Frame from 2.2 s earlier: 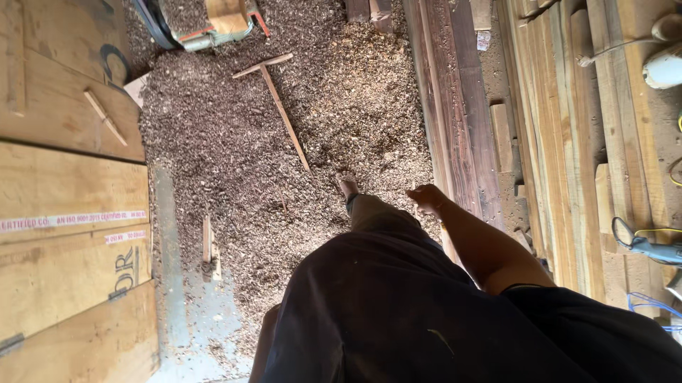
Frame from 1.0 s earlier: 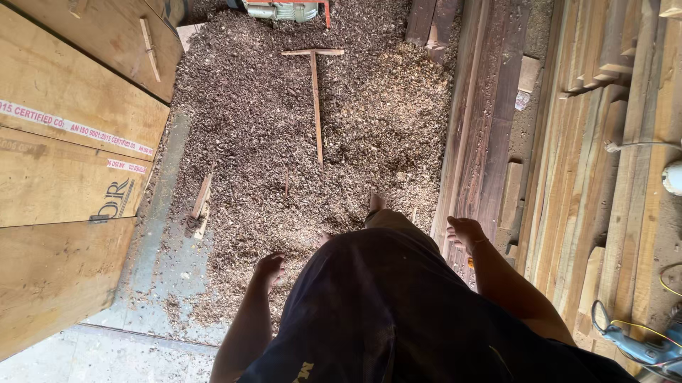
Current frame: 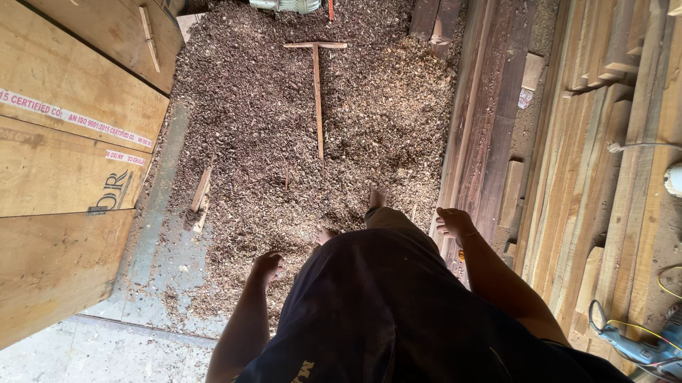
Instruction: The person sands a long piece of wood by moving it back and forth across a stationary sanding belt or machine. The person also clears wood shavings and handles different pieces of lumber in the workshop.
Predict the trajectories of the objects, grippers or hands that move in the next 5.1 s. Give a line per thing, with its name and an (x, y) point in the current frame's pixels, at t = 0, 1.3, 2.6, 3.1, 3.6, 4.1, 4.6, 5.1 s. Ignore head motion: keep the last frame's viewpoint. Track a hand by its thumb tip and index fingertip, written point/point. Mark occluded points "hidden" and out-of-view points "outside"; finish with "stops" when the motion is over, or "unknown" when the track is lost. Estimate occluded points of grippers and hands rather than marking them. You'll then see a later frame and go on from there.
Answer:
left hand: (283, 257)/(284, 251) (278, 253)/(280, 249) (279, 255)/(280, 249) (278, 253)/(280, 249) (288, 234)/(291, 232) (306, 162)/(338, 160) (306, 169)/(332, 167) (323, 182)/(346, 184)
right hand: (438, 208)/(437, 211) (430, 200)/(429, 204) (428, 196)/(428, 200) (426, 196)/(426, 201) (409, 186)/(415, 185) (313, 158)/(323, 123) (311, 168)/(295, 149) (308, 186)/(290, 177)

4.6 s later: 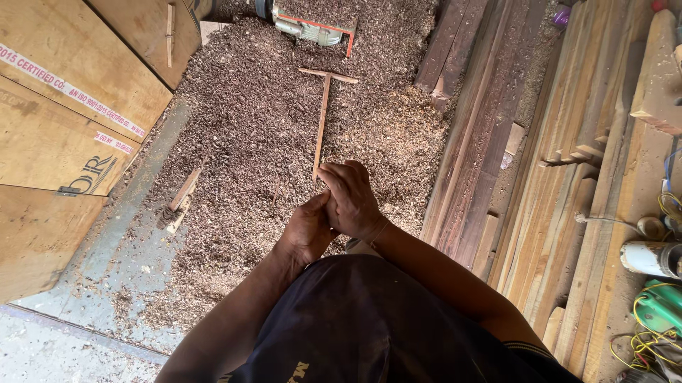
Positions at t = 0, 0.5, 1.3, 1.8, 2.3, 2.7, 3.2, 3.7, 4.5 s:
long wooden stick with a dark brush end: hidden hidden hidden hidden outside outside outside (391, 71) outside
left hand: (323, 188)/(347, 191) (338, 203)/(357, 208) (276, 236)/(269, 249) (330, 149)/(324, 150) outside outside outside outside outside
right hand: (329, 188)/(321, 168) (331, 205)/(318, 193) (461, 226)/(456, 236) (454, 158)/(448, 163) (465, 129)/(460, 135) (471, 29)/(472, 36) outside (435, 93)/(435, 106) outside

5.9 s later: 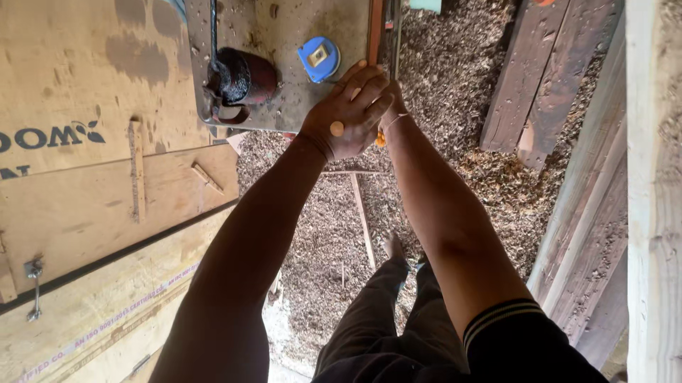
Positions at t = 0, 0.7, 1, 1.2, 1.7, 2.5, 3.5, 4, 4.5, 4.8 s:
long wooden stick with a dark brush end: (393, 40) (385, 41) (376, 168) (385, 132) outside (362, 205) (370, 175) (374, 145) (393, 14) (401, 13)
right hand: (382, 75)/(369, 106) (389, 95)/(379, 114) (377, 214)/(373, 215) (385, 148)/(373, 162) outside/(399, 14) (407, 281)/(410, 297) (362, 251)/(352, 259) (364, 221)/(366, 233) (384, 34)/(380, 47) (399, 47)/(400, 61)

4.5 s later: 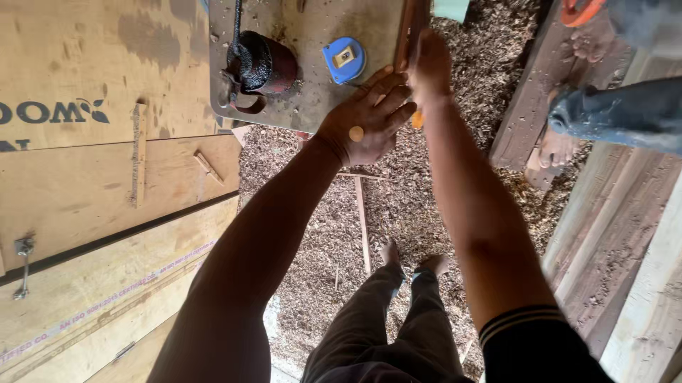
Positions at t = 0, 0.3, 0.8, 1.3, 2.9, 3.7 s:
long wooden stick with a dark brush end: (419, 21) (421, 20) (329, 250) (392, 152) hidden (426, 149)
right hand: (410, 41)/(405, 53) (423, 55)/(422, 70) (410, 332)/(409, 328) (391, 143)/(373, 169) (438, 12)/(433, 29) (414, 228)/(413, 231)

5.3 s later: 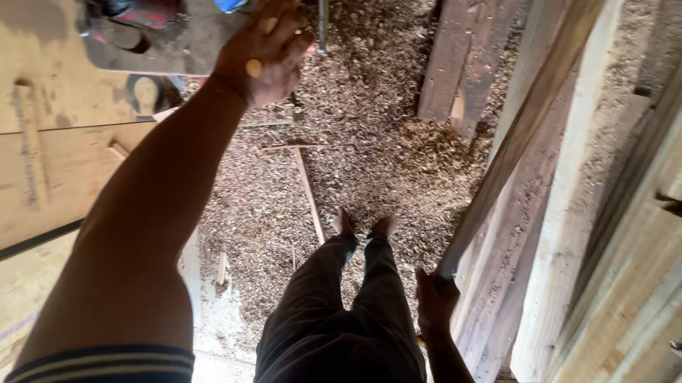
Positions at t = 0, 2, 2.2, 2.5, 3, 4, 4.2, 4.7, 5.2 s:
long wooden stick with a dark brush end: (517, 138) (426, 67) stops
dark red oil can with a long spout: (144, 13) hidden (198, 127) (338, 148) (282, 86) (227, 58) (233, 56) (216, 53) (211, 48)
right hand: (418, 269)/(422, 288) (434, 229)/(433, 241) (448, 237)/(450, 248) (450, 241)/(461, 244) (441, 235)/(448, 232) (438, 240)/(444, 238) stops

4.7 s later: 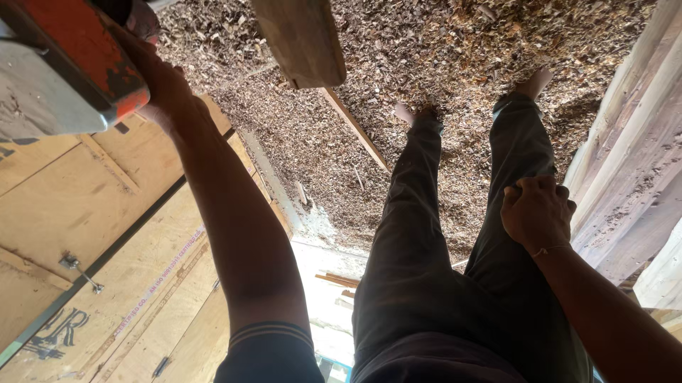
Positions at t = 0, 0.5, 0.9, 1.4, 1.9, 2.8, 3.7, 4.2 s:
long wooden stick with a dark brush end: (300, 43) (300, 43) (300, 43) (300, 43) (300, 43) hidden (343, 88) (271, 106)
dark red oil can with a long spout: (133, 16) (127, 9) (124, 10) (132, 11) outside (166, 189) outside outside
left hand: (122, 40)/(123, 30) (118, 39)/(113, 28) (118, 39)/(127, 36) (121, 37)/(145, 48) (139, 38)/(149, 36) (111, 265)/(145, 235) outside unknown

